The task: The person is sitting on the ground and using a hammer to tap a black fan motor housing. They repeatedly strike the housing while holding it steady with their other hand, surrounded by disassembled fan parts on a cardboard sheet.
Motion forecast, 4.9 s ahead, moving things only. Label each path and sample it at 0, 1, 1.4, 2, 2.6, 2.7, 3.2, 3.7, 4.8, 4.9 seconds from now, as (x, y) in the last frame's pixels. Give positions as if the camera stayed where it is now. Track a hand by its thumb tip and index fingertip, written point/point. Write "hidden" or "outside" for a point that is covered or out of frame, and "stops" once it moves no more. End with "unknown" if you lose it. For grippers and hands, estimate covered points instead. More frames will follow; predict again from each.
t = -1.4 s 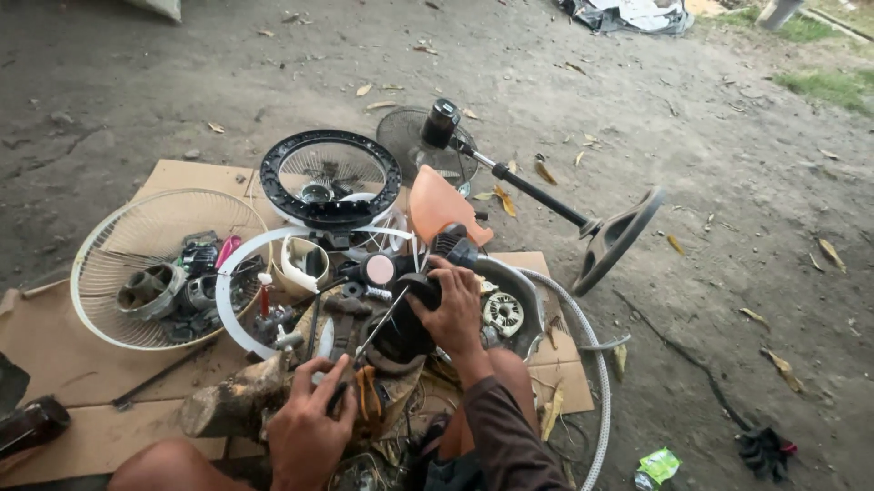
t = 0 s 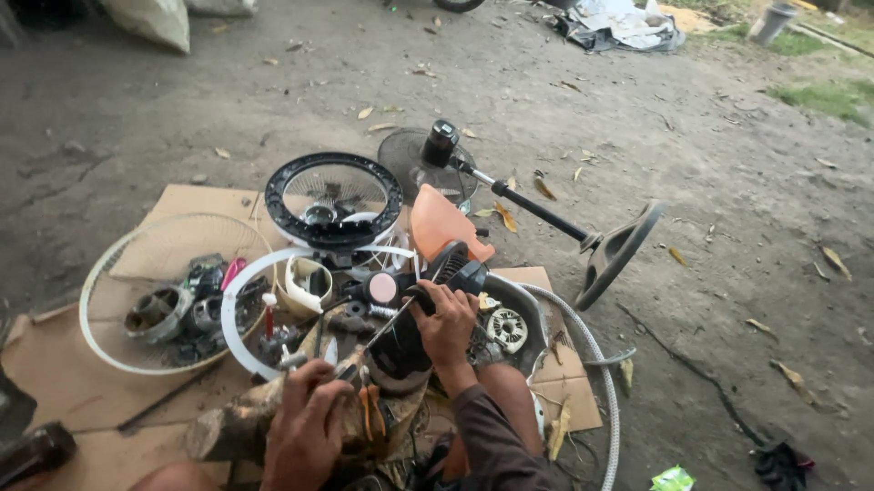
left hand: (347, 401)/(347, 387) (349, 391)/(348, 401) (347, 391)/(357, 378) (334, 389)/(345, 357) (340, 376)/(348, 347) (341, 377)/(347, 350) (341, 365)/(335, 364) (331, 391)/(327, 368) (335, 397)/(321, 389) (335, 397)/(321, 389)

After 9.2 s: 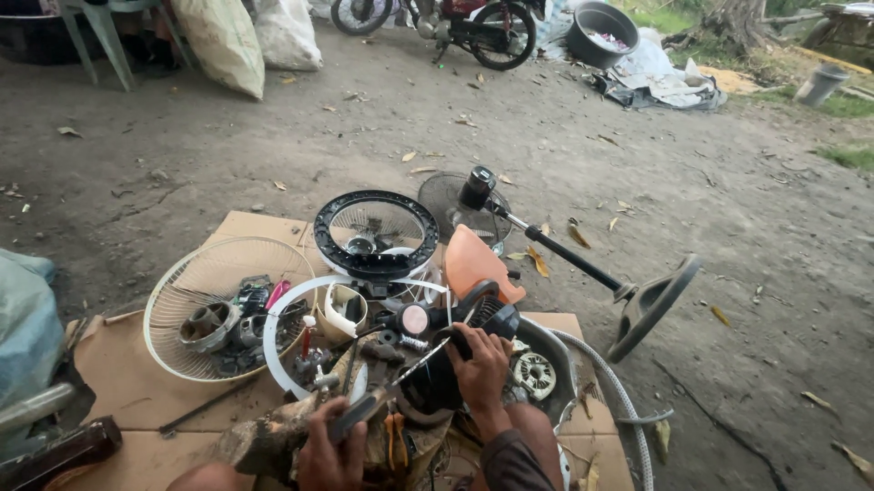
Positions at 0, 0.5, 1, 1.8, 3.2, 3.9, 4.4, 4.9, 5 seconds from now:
left hand: (360, 424)/(343, 404) (361, 430)/(344, 408) (364, 433)/(347, 408) (367, 429)/(356, 410) stops

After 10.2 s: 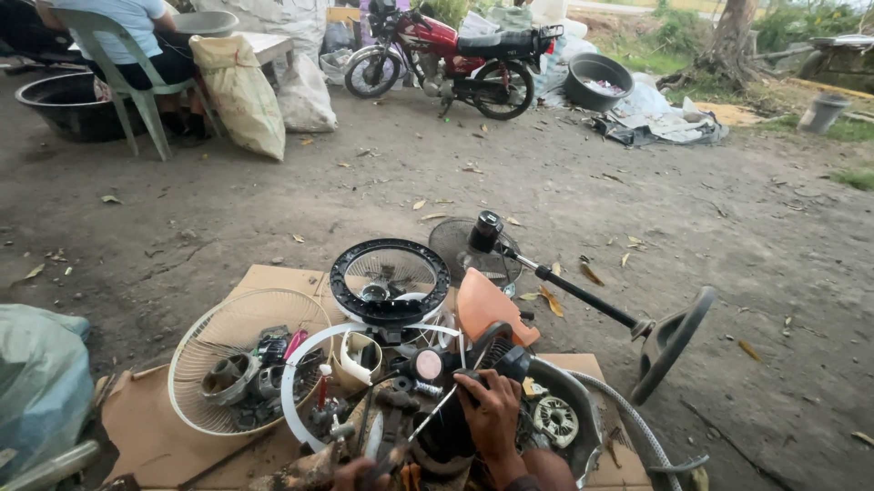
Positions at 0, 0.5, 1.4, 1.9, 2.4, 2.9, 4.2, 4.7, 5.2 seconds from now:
small black fan with round base: (470, 391) (468, 389) (466, 389) (465, 388) (465, 388) (466, 386) (464, 384) (463, 376) (458, 378)
long screwdriver with dark handle: (410, 438) (405, 436) (393, 438) (390, 436) (350, 447) (422, 370) (371, 459) (401, 474) (405, 478)
left hand: (383, 466)/(360, 454) (374, 466)/(365, 463) (351, 467)/(351, 463) (342, 466)/(342, 462) (388, 485)/(387, 466) (442, 404)/(438, 403) outside/(361, 455) outside/(379, 490) outside/(384, 490)
right hand: (457, 387)/(456, 375) (455, 386)/(454, 374) (452, 385)/(451, 370) (451, 385)/(452, 377) (449, 394)/(450, 394) (449, 397)/(448, 392) (448, 396)/(458, 366) (445, 400)/(460, 370) (438, 407)/(450, 376)

